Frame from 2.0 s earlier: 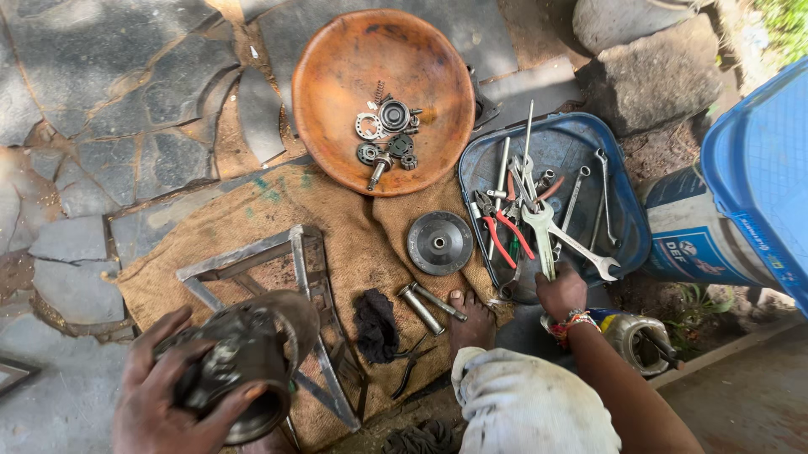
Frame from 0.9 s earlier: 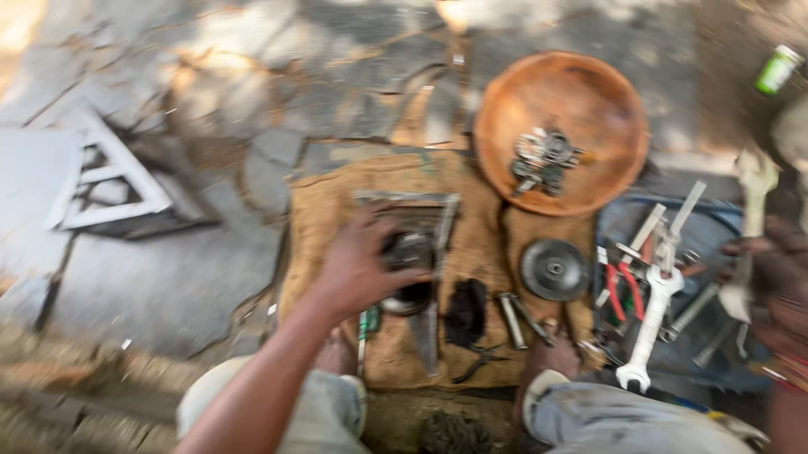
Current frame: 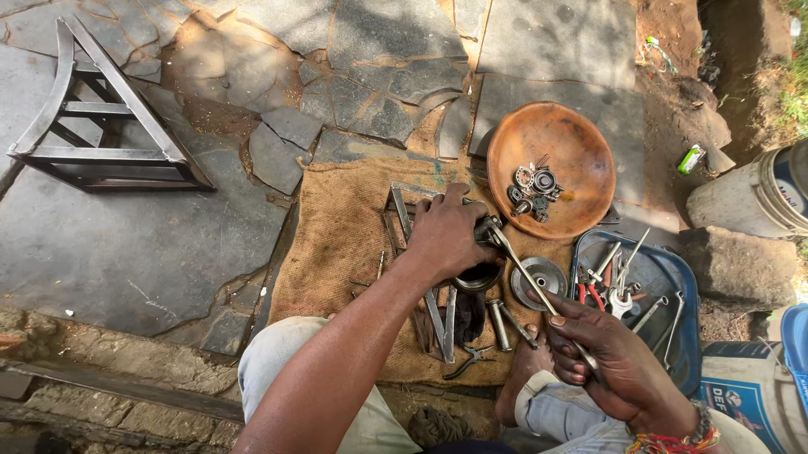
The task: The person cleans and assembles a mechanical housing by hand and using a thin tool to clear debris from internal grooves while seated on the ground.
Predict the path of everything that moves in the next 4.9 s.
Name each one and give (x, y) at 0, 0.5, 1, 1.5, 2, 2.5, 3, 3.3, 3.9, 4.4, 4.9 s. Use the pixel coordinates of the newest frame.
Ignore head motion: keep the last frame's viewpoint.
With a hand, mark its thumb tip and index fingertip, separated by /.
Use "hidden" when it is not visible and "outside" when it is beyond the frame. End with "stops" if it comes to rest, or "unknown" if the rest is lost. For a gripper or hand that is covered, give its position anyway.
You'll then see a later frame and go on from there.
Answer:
dark metal housing: (480, 252) (480, 247) (483, 249) (486, 252) (495, 255) (498, 257) (496, 264) (496, 262) (491, 266) (485, 264) (487, 255)
large open-ended spanner: (540, 295) (547, 289) (547, 283) (544, 280) (560, 272) (557, 264) (566, 269) (575, 277) (575, 277) (575, 277) (548, 269)
left hand: (497, 263)/(479, 215) (499, 260)/(482, 210) (501, 258)/(483, 211) (504, 262)/(486, 213) (513, 260)/(490, 215) (514, 256)/(483, 212) (508, 257)/(504, 222) (506, 256)/(502, 222) (503, 258)/(498, 225) (499, 258)/(489, 223) (497, 249)/(494, 217)
right hand: (558, 322)/(533, 299) (552, 302)/(534, 296) (552, 288)/(526, 284) (573, 323)/(557, 287) (574, 306)/(573, 290) (580, 294)/(576, 277) (575, 293)/(574, 273) (580, 294)/(598, 261) (593, 281)/(615, 238) (577, 280)/(592, 243) (545, 276)/(553, 238)

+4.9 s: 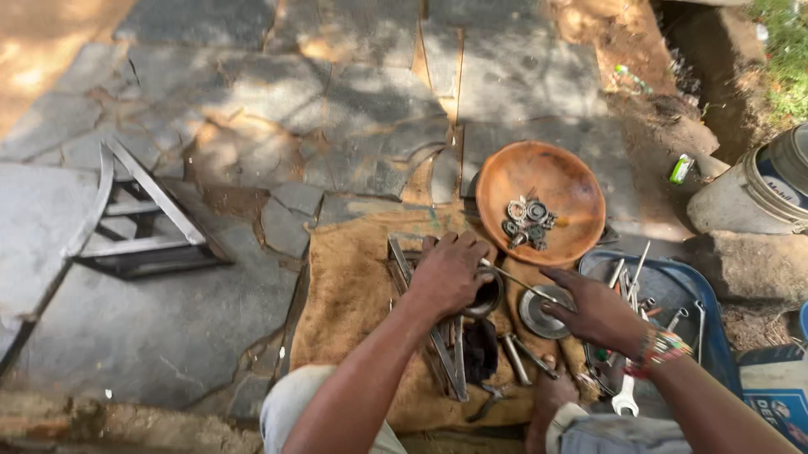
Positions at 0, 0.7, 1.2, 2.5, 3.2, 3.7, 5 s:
large open-ended spanner: (540, 294) (539, 264) (552, 274) (542, 263) (515, 265) (520, 266) (531, 244)
left hand: (491, 282)/(485, 252) (500, 287)/(476, 226) (498, 291)/(459, 229) (486, 286)/(449, 233) (487, 284)/(455, 238) (486, 284)/(456, 241) (490, 285)/(455, 230)
right hand: (546, 302)/(548, 264) (530, 275)/(535, 274) (552, 292)/(544, 298) (543, 277)/(526, 260) (535, 283)/(514, 257) (531, 280)/(516, 260) (543, 261)/(527, 243)

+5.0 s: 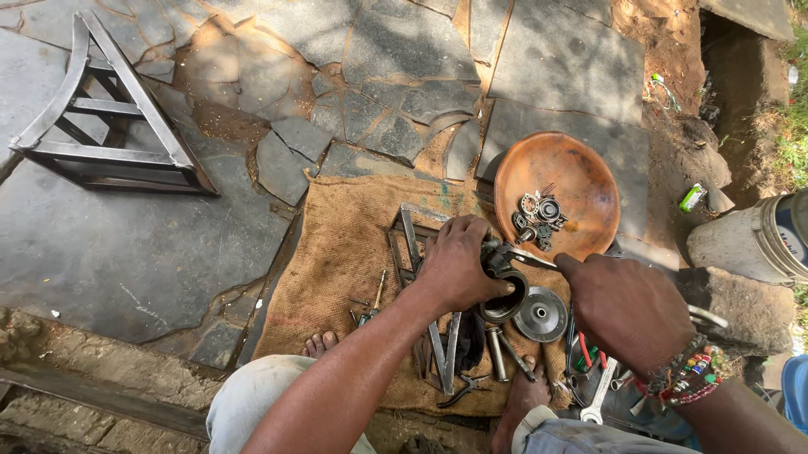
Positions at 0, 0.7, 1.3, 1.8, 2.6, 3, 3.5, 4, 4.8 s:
dark metal housing: (501, 280) (497, 279) (401, 259) (401, 259) (448, 291) (457, 294) (449, 296) (464, 292) (474, 289)
large open-ended spanner: (593, 277) (564, 287) (622, 256) (557, 293) (505, 300) (511, 299) (509, 299) (510, 296) (553, 277)
black rag: (470, 340) (470, 340) (438, 314) (449, 354) (456, 215) (455, 250) (453, 232) (460, 238) (471, 257)
left hand: (508, 293)/(481, 223) (511, 297)/(480, 227) (463, 372)/(484, 337) (476, 407)/(464, 392) (490, 274)/(473, 265) (483, 268)/(466, 253) (475, 231)/(462, 233) (489, 237)/(478, 228) (492, 267)/(485, 248)
right hand: (581, 287)/(565, 261) (563, 298)/(551, 275) (618, 264)/(614, 242) (534, 306)/(534, 292) (481, 299)/(479, 283) (484, 304)/(483, 285) (483, 305)/(483, 290) (485, 305)/(484, 288) (544, 279)/(541, 265)

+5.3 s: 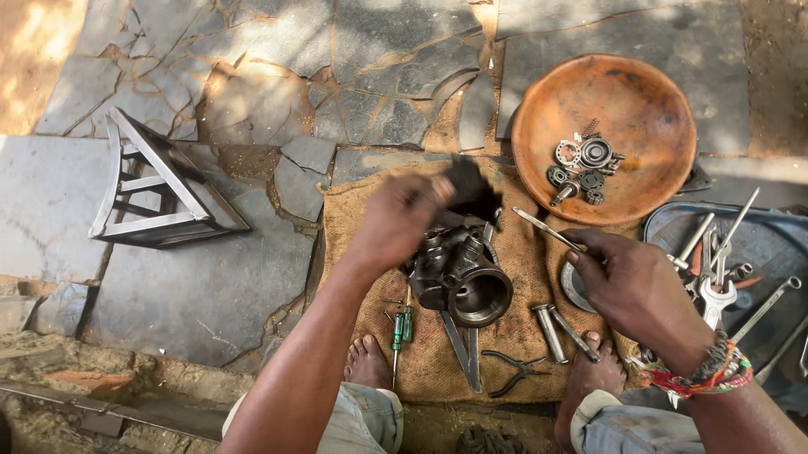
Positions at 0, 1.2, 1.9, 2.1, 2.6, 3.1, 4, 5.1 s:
dark metal housing: (461, 275) (480, 283) (479, 280) (476, 282) (476, 276) (477, 275) (480, 266) (485, 270)
large open-ended spanner: (581, 251) (559, 269) (569, 278) (575, 288) (587, 239) (598, 264) (604, 259) (635, 267)
black rag: (470, 189) (414, 207) (402, 208) (400, 208) (425, 221) (389, 212) (392, 212) (403, 220)
left hand: (453, 195)/(444, 206) (469, 272)/(490, 236) (470, 269)/(486, 231) (467, 271)/(485, 232) (463, 230)/(461, 210) (468, 269)/(471, 227) (484, 248)/(487, 234) (488, 291)/(473, 230)
right hand: (572, 256)/(571, 235) (546, 274)/(522, 249) (549, 287)/(534, 253) (552, 293)/(531, 256) (568, 234)/(567, 226) (562, 265)/(554, 238) (579, 256)/(566, 251) (619, 254)/(597, 251)

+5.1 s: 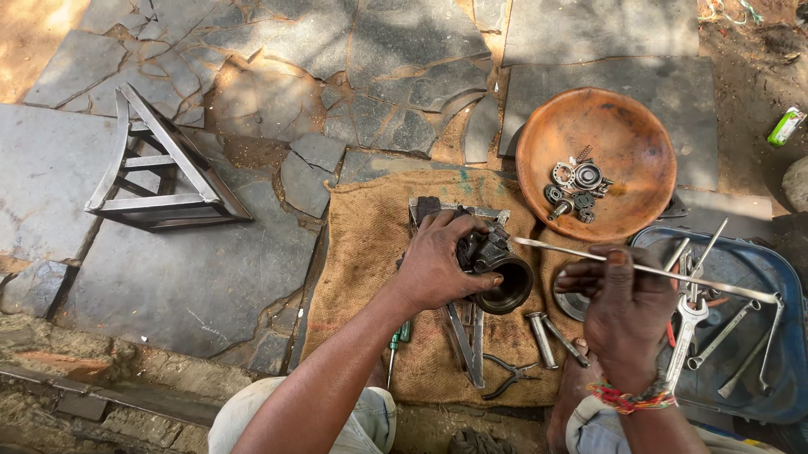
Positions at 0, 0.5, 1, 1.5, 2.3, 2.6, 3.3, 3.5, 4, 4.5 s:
large open-ended spanner: (631, 266) (582, 286) (600, 278) (613, 273) (590, 277) (611, 270) (647, 261) (611, 258) (596, 272) (609, 275)
black rag: (428, 211) (427, 212) (404, 204) (361, 239) stops
left hand: (496, 286)/(482, 229) (496, 289)/(483, 231) (427, 224)/(400, 192) (495, 280)/(484, 226) (493, 287)/(488, 238) (496, 285)/(492, 234) stops
right hand: (617, 254)/(597, 252) (557, 276)/(552, 263) (594, 267)/(571, 266) (625, 262)/(594, 261) (609, 259)/(582, 261) (627, 256)/(595, 260) (643, 252)/(623, 250) (598, 249)/(587, 249) (576, 259)/(572, 261) (626, 259)/(595, 264)

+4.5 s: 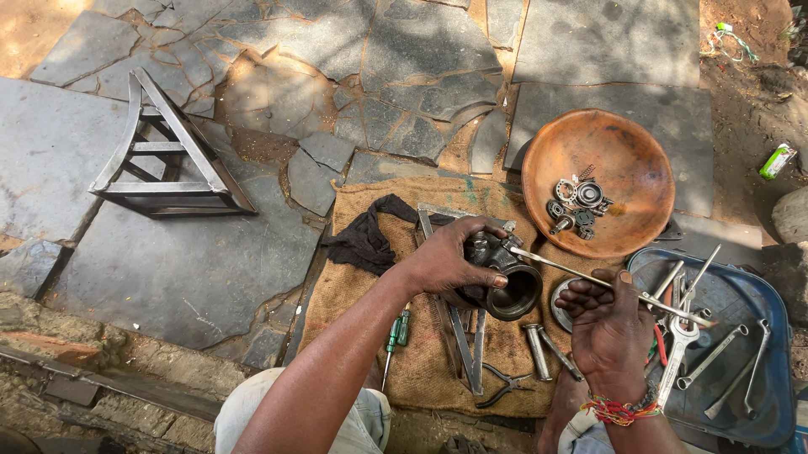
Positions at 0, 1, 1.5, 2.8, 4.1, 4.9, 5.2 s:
large open-ended spanner: (609, 286) (589, 281) (573, 286) (622, 286) (582, 291) (609, 289) (588, 286)
right hand: (626, 272)/(596, 275) (572, 277)/(573, 266) (551, 277)/(555, 267) (643, 276)/(606, 274) (555, 276)/(559, 270) (617, 281)/(593, 277) (603, 276)/(580, 278)

